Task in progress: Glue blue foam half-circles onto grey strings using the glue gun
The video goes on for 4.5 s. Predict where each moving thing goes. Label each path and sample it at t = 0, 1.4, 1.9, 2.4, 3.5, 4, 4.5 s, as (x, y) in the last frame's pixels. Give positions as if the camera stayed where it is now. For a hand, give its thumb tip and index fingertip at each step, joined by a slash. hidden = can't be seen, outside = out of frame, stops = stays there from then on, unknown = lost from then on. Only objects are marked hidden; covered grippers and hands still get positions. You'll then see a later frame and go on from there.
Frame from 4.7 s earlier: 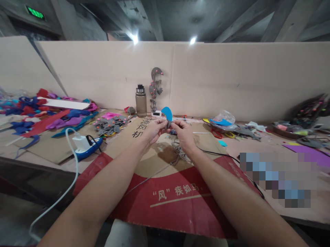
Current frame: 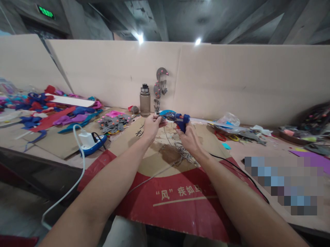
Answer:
blue foam crescent: (167, 112) (168, 111) (172, 113) (173, 113) (180, 116) (176, 110) (173, 109)
blue hot glue gun: (180, 119) (182, 127) (189, 135) hidden hidden hidden hidden
grey string with grey disc: (162, 120) (160, 118) (163, 117) (166, 118) (171, 124) (174, 126) (173, 123)
left hand: (163, 117)/(162, 118) (160, 114)/(160, 116) (163, 115)/(164, 116) (165, 116)/(165, 116) (170, 119)/(170, 120) (177, 125)/(179, 126) (173, 125)/(174, 123)
right hand: (177, 128)/(178, 117) (180, 134)/(184, 134) (169, 126)/(173, 123) (171, 118)/(170, 121) (174, 120)/(177, 120) (174, 121)/(179, 119) unknown

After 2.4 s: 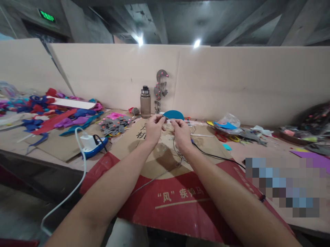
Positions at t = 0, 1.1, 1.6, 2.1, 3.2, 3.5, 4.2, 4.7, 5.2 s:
blue foam crescent: (174, 115) (181, 118) (177, 112) (173, 111) (159, 110) (155, 110) stops
grey string with grey disc: (167, 120) (172, 126) (175, 127) (173, 125) (165, 123) (161, 121) (164, 121) (160, 121) (160, 121)
left hand: (165, 118)/(166, 118) (171, 120)/(171, 122) (178, 127)/(180, 127) (174, 126)/(175, 124) (165, 117)/(164, 119) (160, 116)/(161, 118) (164, 118)/(164, 119) (161, 119)/(161, 120) (161, 119)/(162, 120)
right hand: (172, 120)/(171, 122) (174, 122)/(178, 122) (175, 123)/(180, 120) unknown

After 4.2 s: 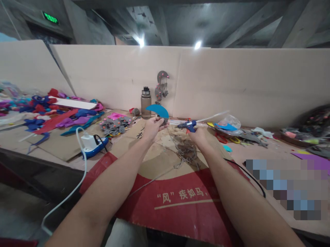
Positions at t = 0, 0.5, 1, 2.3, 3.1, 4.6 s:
blue foam crescent: (158, 110) (155, 110) (157, 110) (153, 108) (155, 108) (165, 112)

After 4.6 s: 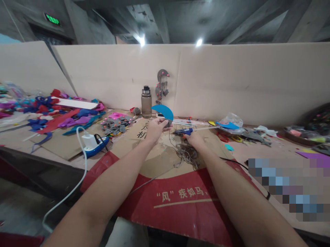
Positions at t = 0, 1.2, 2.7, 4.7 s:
blue foam crescent: (164, 110) (168, 111) (182, 116) (162, 112)
blue hot glue gun: hidden (179, 133) hidden (178, 116)
grey string with grey disc: (169, 123) (172, 124) (173, 126) (160, 120)
left hand: (168, 121)/(169, 121) (172, 122)/(172, 122) (172, 122)/(172, 123) (159, 117)/(160, 118)

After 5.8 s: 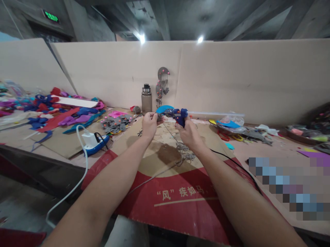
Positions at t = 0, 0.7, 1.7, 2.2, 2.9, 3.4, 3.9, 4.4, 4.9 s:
blue foam crescent: (164, 108) (164, 108) (168, 111) (171, 112) (173, 111) (176, 114) (179, 114) stops
blue hot glue gun: (179, 115) (180, 115) (197, 116) (182, 131) (195, 137) stops
grey string with grey disc: (159, 117) (159, 117) (160, 119) (164, 118) (164, 118) (165, 119) (170, 120) stops
left hand: (158, 113)/(158, 114) (157, 113)/(157, 114) (158, 116)/(160, 117) (161, 115)/(161, 116) (161, 114)/(161, 115) (164, 116)/(165, 115) (168, 117)/(168, 117) stops
right hand: (176, 123)/(178, 112) (177, 123)/(179, 112) (193, 118)/(190, 121) (180, 126)/(183, 130) (170, 122)/(168, 124) (167, 123)/(173, 118) (173, 119)/(174, 121) (175, 119)/(175, 121) (176, 118)/(176, 121)

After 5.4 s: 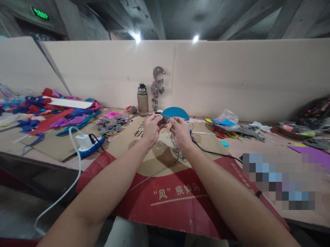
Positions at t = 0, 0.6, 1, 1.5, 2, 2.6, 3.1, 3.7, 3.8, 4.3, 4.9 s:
blue foam crescent: (176, 113) (169, 114) (163, 110) (163, 109) (164, 109) (166, 110) (168, 114) (175, 113) (177, 113) stops
grey string with grey disc: (165, 120) (167, 122) (168, 123) (167, 124) (168, 123) stops
left hand: (163, 117)/(163, 117) (171, 122)/(170, 122) (168, 121)/(169, 122) (167, 120)/(168, 121) (168, 121)/(168, 121) (169, 120)/(168, 121) (173, 126)/(172, 123) (170, 123)/(170, 123) (171, 124)/(170, 123) (170, 123)/(170, 123) (167, 121)/(168, 120)

